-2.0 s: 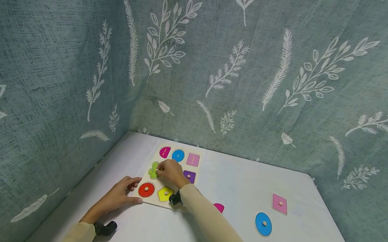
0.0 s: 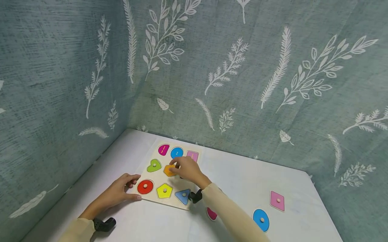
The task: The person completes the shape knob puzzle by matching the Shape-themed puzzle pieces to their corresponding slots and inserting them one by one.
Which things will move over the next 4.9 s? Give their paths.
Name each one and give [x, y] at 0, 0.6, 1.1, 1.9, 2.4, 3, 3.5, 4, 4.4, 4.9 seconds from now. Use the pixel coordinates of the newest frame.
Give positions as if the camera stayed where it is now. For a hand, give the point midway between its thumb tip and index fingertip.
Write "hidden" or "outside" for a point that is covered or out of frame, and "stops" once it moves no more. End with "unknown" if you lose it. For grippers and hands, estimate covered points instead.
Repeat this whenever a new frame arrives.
light pink rectangular puzzle piece: [278, 201] [278, 201] [278, 201] [278, 201] [279, 201] [279, 200] [278, 201] [274, 200] [270, 196] [266, 193]
right hand: [165, 167] [196, 176] [221, 187] [257, 197] [269, 200] [273, 199] [273, 199] [269, 197] [265, 195] [261, 191]

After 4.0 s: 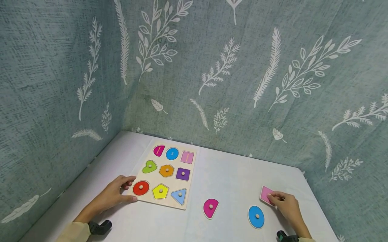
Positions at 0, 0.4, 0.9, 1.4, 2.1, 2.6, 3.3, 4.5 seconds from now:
light pink rectangular puzzle piece: [268, 196] [264, 193] [260, 190] [255, 187] [247, 182] [240, 179] [228, 174] [204, 165]
right hand: [264, 194] [260, 192] [256, 188] [250, 185] [242, 181] [235, 178] [223, 173] [199, 165]

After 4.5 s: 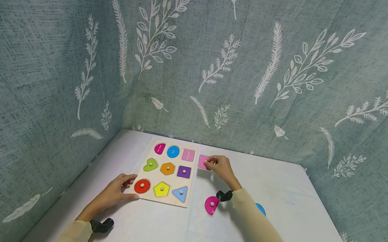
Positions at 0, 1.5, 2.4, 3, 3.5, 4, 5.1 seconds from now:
light pink rectangular puzzle piece: [205, 163] [190, 157] stops
right hand: [200, 163] [186, 157] [184, 156] [184, 156] [191, 158] [214, 167] [246, 200]

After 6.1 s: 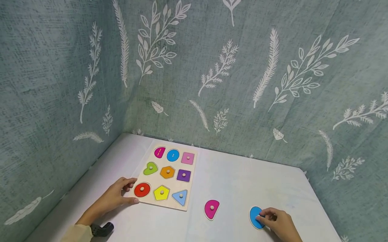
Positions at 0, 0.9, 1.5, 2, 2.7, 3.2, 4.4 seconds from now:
blue oval puzzle piece: [258, 218] [257, 217] [252, 211] [243, 204] [232, 193] [225, 187] [207, 170]
right hand: [252, 215] [252, 214] [248, 209] [239, 202] [229, 193] [221, 186] [203, 170]

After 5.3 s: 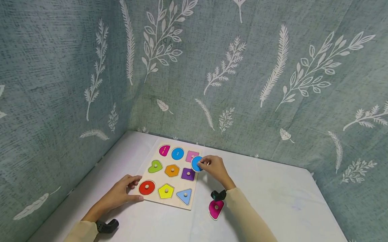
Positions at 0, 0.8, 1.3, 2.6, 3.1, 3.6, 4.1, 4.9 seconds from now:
blue oval puzzle piece: [198, 163] [190, 160] [186, 158] [179, 156] stops
right hand: [194, 164] [187, 160] [183, 159] [176, 156] [176, 156] [173, 154] stops

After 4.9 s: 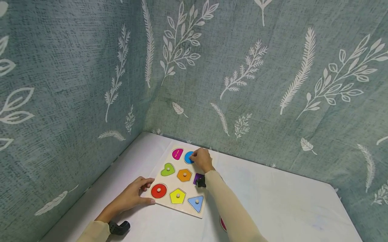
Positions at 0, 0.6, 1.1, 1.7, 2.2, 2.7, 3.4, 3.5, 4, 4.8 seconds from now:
magenta semicircle puzzle piece: [223, 224] [223, 224] [223, 224] [223, 224] [223, 224] [230, 221] [230, 221] [229, 221] [229, 219] [227, 207]
right hand: [186, 157] [186, 157] [201, 163] [220, 185] [223, 203] [225, 218] [224, 216] [223, 217] [223, 214] [220, 203]

